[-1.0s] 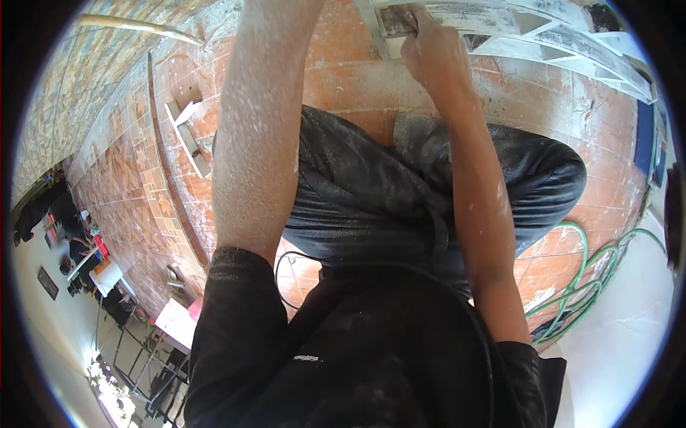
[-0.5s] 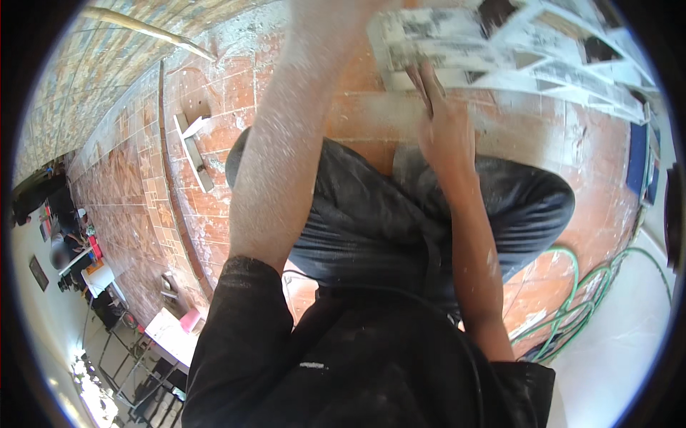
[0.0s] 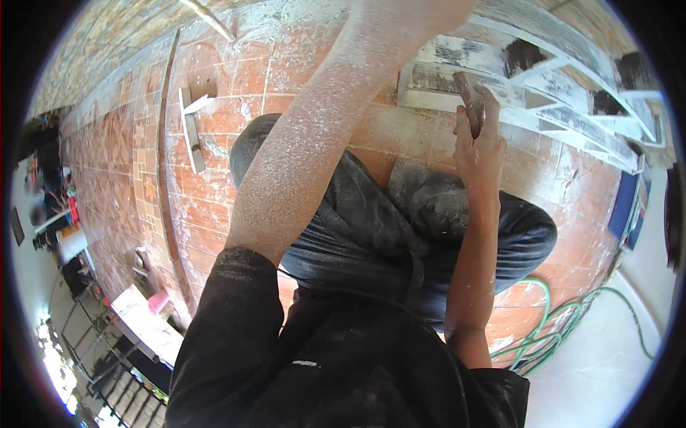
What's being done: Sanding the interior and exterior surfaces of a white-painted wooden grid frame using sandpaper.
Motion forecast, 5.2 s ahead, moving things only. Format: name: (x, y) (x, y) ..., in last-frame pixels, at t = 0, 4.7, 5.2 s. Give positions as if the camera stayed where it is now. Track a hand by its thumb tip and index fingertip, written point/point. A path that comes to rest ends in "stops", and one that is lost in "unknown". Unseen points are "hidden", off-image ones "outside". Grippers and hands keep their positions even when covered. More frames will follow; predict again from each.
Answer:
piece of sandpaper: (467, 98) (506, 96) (512, 111)
right hand: (461, 110)/(477, 89) (503, 95)/(502, 79) (513, 124)/(520, 103)

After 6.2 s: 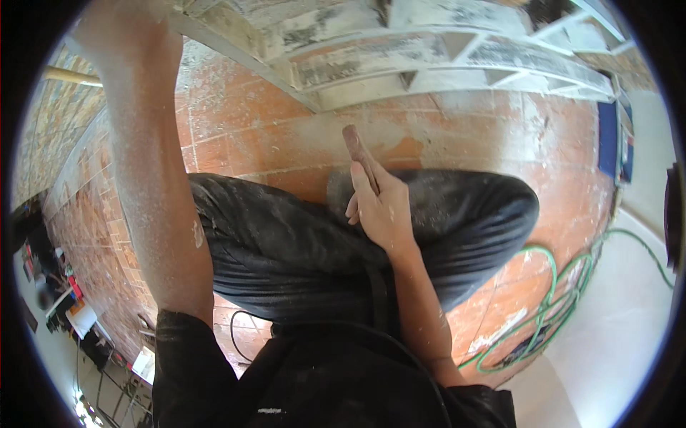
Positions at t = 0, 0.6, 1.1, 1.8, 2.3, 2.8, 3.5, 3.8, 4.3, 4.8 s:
white wooden grid frame: (434, 27) (389, 23) (384, 18) (376, 9) (376, 7) (431, 6) outside outside outside outside
piece of sandpaper: (357, 152) (330, 167) (334, 170) (334, 175) (352, 160) (353, 157) (354, 150) (439, 136) (481, 129) (485, 121)
right hand: (360, 166)/(357, 143) (345, 172)/(334, 177) (328, 185)/(343, 176) (331, 185)/(347, 183) (359, 172)/(372, 151) (362, 164)/(369, 159) (361, 151)/(365, 150) (443, 140)/(437, 141) (490, 134)/(489, 135) (478, 127)/(490, 106)

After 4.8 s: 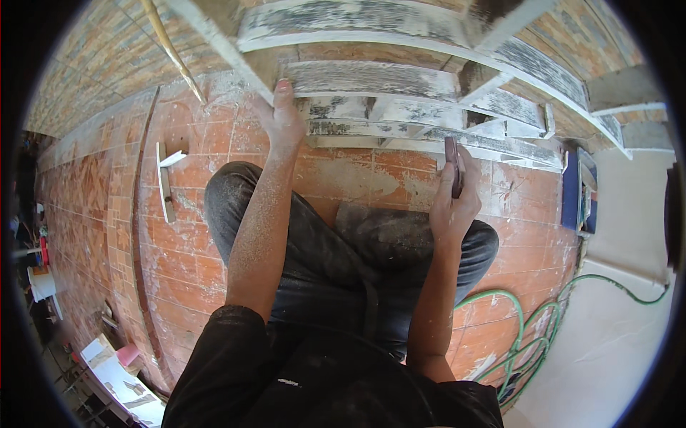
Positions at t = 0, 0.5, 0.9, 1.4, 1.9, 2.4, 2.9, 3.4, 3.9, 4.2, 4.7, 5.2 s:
white wooden grid frame: (450, 83) (442, 86) (414, 87) (411, 87) (412, 83) (410, 87) (405, 83) (425, 90) (435, 79) (433, 80) (426, 78) (436, 77)
piece of sandpaper: (453, 163) (462, 172) (479, 132) (464, 128) (467, 128) (469, 130) (475, 132) (472, 138) (480, 123) (480, 123) (469, 135) (480, 120)
left hand: (279, 77)/(271, 74) (273, 76)/(268, 69) (416, 131)/(379, 76) (422, 103)/(360, 80) (427, 99)/(359, 77) (432, 93)/(355, 82) (425, 99)/(356, 77) (433, 109)/(370, 78) (439, 80)/(377, 65) (440, 92)/(377, 65) (432, 91)/(370, 66) (441, 87)/(382, 64)
right hand: (449, 166)/(458, 154) (463, 172)/(470, 161) (479, 126)/(481, 121) (466, 128)/(466, 121) (474, 130)/(476, 121) (476, 138)/(474, 127) (478, 139)/(481, 132) (472, 134)/(474, 128) (477, 123)/(481, 117) (479, 118)/(480, 115) (472, 136)/(473, 129) (481, 121)/(484, 114)

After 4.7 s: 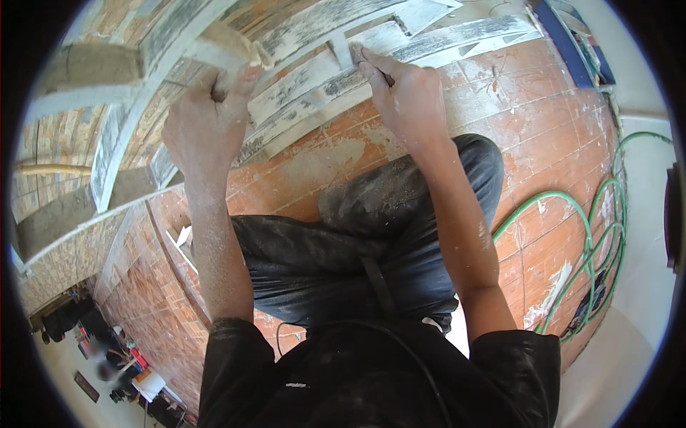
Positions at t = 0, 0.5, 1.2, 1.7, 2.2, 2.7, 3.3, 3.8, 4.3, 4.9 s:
white wooden grid frame: (268, 51) (280, 40) (261, 47) (258, 49) (262, 58) (275, 36) (286, 27) (268, 16) (272, 70) (272, 70)
piece of sandpaper: (367, 60) (370, 35) (387, 137) (386, 152) (402, 100) (406, 35) (431, 108) (431, 143) (388, 139) (364, 195)
left hand: (262, 68)/(218, 89) (269, 55)/(229, 75) (231, 30)/(205, 53) (250, 50)/(213, 85) (256, 63)/(217, 87) (260, 41)/(225, 69) (237, 14)/(210, 31) (259, 19)/(222, 29) (375, 152)/(352, 139) (343, 196)/(349, 176)
right hand: (367, 60)/(368, 50) (371, 36)/(371, 26) (385, 133)/(381, 124) (390, 156)/(380, 157) (416, 100)/(408, 86) (407, 29)/(404, 25) (444, 107)/(427, 121) (420, 147)/(426, 138) (396, 147)/(392, 139) (380, 169)/(371, 178)

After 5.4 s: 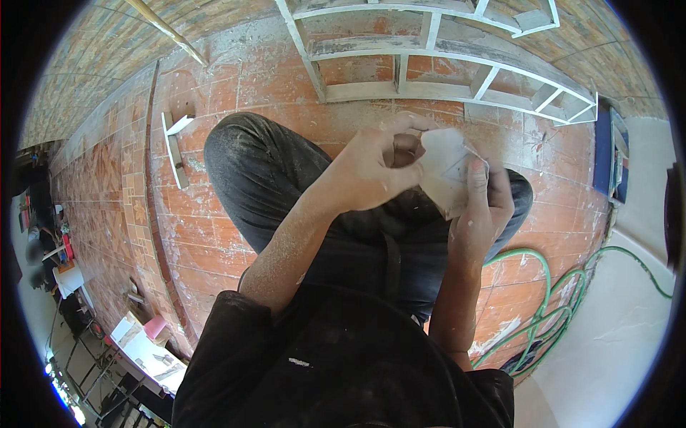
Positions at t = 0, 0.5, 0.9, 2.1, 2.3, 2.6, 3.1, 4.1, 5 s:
white wooden grid frame: (431, 27) (431, 27) (431, 27) (412, 22) (398, 23) (398, 27) (417, 34) (473, 62) (403, 45)
piece of sandpaper: (447, 171) (446, 160) (420, 172) (361, 88) (357, 98) (358, 103) (385, 98) (377, 132) (327, 110)
left hand: (424, 178)/(439, 140) (422, 143)/(426, 129) (405, 158)/(406, 148) outside outside outside unknown
right hand: (475, 162)/(472, 149) (438, 189)/(454, 148) (390, 219)/(417, 179) (345, 108)/(348, 91) (349, 118)/(352, 100) (355, 121)/(356, 103) (368, 109)/(370, 96) (362, 153)/(364, 137) (309, 141)/(313, 114)

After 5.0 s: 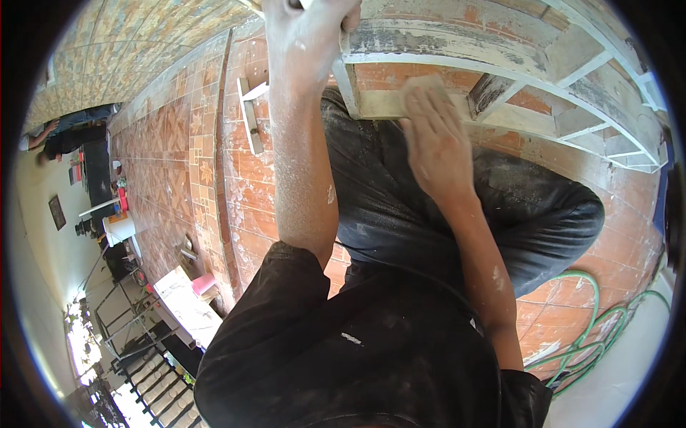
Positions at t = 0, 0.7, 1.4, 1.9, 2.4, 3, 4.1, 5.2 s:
white wooden grid frame: (525, 45) (521, 52) (535, 66) (549, 72) (530, 69) (533, 80) (534, 75) (533, 81)
piece of sandpaper: (426, 94) (409, 89) (418, 104) (422, 89) (439, 108) (416, 117) (416, 102) (456, 98)
left hand: outside outside (372, 49)/(370, 60) (373, 42)/(375, 59) (370, 44)/(362, 39) (364, 43)/(358, 41) (362, 43)/(358, 44) (345, 41)/(342, 41)
right hand: (405, 123)/(411, 95) (395, 113)/(397, 91) (402, 121)/(404, 106) (409, 116)/(412, 91) (430, 131)/(432, 109) (406, 142)/(407, 117) (406, 135)/(408, 117) (424, 131)/(430, 112)

